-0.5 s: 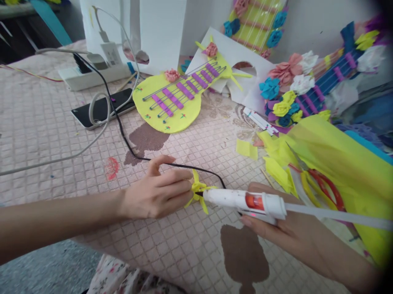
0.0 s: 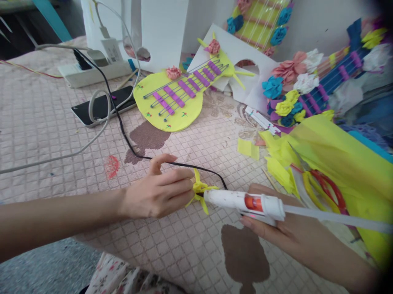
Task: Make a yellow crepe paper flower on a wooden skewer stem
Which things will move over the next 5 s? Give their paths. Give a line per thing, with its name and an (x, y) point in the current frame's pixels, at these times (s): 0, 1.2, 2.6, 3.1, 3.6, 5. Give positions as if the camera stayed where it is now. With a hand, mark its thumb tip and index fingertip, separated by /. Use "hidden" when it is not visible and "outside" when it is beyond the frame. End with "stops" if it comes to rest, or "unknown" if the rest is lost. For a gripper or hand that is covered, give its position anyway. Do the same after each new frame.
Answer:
white hot glue gun: (248, 204) (272, 209) (298, 141) (249, 113) (257, 113) (258, 115)
yellow crepe paper flower: (198, 189) (201, 190) (207, 190) (207, 190) (223, 174) (233, 156)
left hand: (190, 190)/(192, 199) (193, 188)/(197, 193) (198, 189)/(202, 184) (197, 188)/(202, 185) (209, 174)/(214, 162) (221, 156)/(230, 139)
right hand: (244, 217)/(255, 218) (257, 218)/(260, 214) (279, 155)/(272, 160) (240, 121)/(241, 118) (263, 128)/(265, 120) (239, 192)/(226, 199)

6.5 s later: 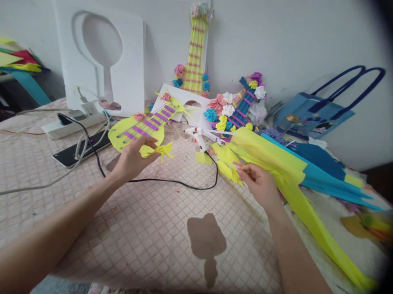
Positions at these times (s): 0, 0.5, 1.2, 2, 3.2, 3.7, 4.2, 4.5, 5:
yellow crepe paper flower: (164, 150) (182, 182) (187, 208) (187, 207) (186, 202) (185, 204) stops
wooden skewer: (244, 168) (246, 174) (218, 182) (212, 186) (214, 186) (200, 197) (190, 208) (190, 205) (201, 201)
left hand: (158, 153)/(156, 141) (176, 182)/(178, 168) (183, 207)/(191, 195) (183, 207)/(189, 198) (179, 201)/(187, 192) (183, 203)/(188, 193) (185, 207)/(188, 195) (184, 207)/(188, 196) (177, 193)/(182, 187)
right hand: (238, 171)/(238, 173) (238, 183)/(241, 186) (220, 185)/(215, 182) (214, 189)/(208, 186) (209, 190)/(207, 190) (197, 205)/(196, 199) (189, 211)/(185, 207) (191, 208)/(186, 207) (202, 203)/(197, 202)

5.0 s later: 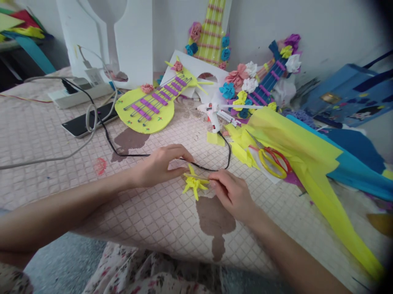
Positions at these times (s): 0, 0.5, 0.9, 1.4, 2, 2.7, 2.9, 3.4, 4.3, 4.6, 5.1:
wooden skewer: (212, 180) (209, 190) (209, 195) (210, 196) (210, 197) (209, 197) (210, 195) (216, 197) stops
left hand: (187, 169)/(193, 164) (185, 187)/(182, 187) (180, 181)/(183, 184) (188, 195)/(193, 194) (188, 196)/(192, 198) (187, 195)/(191, 198) (188, 194)/(190, 196) (190, 193)/(188, 195) (189, 192)/(190, 193) (190, 191)/(190, 190) (189, 190)/(191, 189)
right hand: (214, 183)/(208, 181) (210, 191)/(208, 191) (209, 198)/(209, 198) (208, 199)/(211, 201) (207, 198)/(209, 201) (207, 199)/(210, 201) (207, 199)/(208, 195) (196, 198)/(196, 198) (198, 194)/(198, 197) (195, 196)/(198, 195) (199, 192)/(198, 194)

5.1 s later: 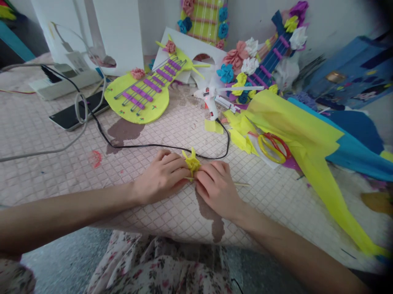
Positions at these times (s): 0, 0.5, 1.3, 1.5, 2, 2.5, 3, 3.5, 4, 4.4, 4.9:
yellow crepe paper flower: (193, 163) (191, 163) (191, 161) (191, 159) (191, 159) (190, 156) stops
wooden skewer: (214, 181) (212, 178) (212, 178) (212, 178) (211, 177) (211, 171) (209, 169) (211, 171) (211, 172) (208, 167) (213, 167)
left hand: (187, 178)/(189, 177) (188, 177)/(189, 178) (184, 173)/(186, 174) (184, 173)/(187, 172) (184, 171)/(185, 173) (185, 168)/(184, 169) (184, 167)/(182, 169) (188, 167)/(185, 169) (189, 168)/(186, 170) (187, 167)/(187, 169) (187, 167)/(187, 168)
right hand: (197, 179)/(197, 182) (195, 179)/(194, 179) (197, 176)/(198, 179) (197, 175)/(198, 177) (197, 175)/(196, 175) (194, 174)/(193, 176) (192, 170)/(192, 174) (192, 168)/(195, 172) (193, 169)/(194, 173) (198, 167)/(196, 166) (194, 167)/(193, 170)

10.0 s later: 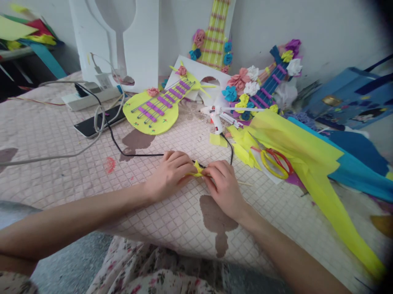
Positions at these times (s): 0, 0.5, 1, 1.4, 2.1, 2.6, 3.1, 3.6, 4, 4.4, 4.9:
yellow crepe paper flower: (198, 170) (198, 172) (196, 173) (196, 174) (196, 174) (196, 176) (195, 177) (195, 177) (196, 177) (196, 179) (195, 175)
wooden skewer: (216, 177) (215, 179) (215, 180) (215, 184) (211, 187) (212, 191) (210, 192) (208, 193) (209, 192) (208, 193) (204, 194)
left hand: (195, 175)/(196, 175) (193, 172)/(193, 172) (194, 176)/(192, 177) (193, 177)/(194, 177) (190, 178)/(191, 179) (190, 181)/(190, 181) (189, 181)/(190, 182) (189, 181)/(190, 182) (191, 183)/(191, 181) (190, 183)/(191, 181) (191, 185)/(188, 185)
right hand: (204, 176)/(202, 177) (204, 177)/(202, 176) (202, 178)/(201, 180) (201, 179)/(201, 182) (200, 183)/(201, 186) (201, 185)/(201, 189) (199, 188)/(201, 191) (197, 191)/(200, 192) (202, 187)/(202, 191) (201, 191)/(202, 193) (200, 195)/(200, 197)

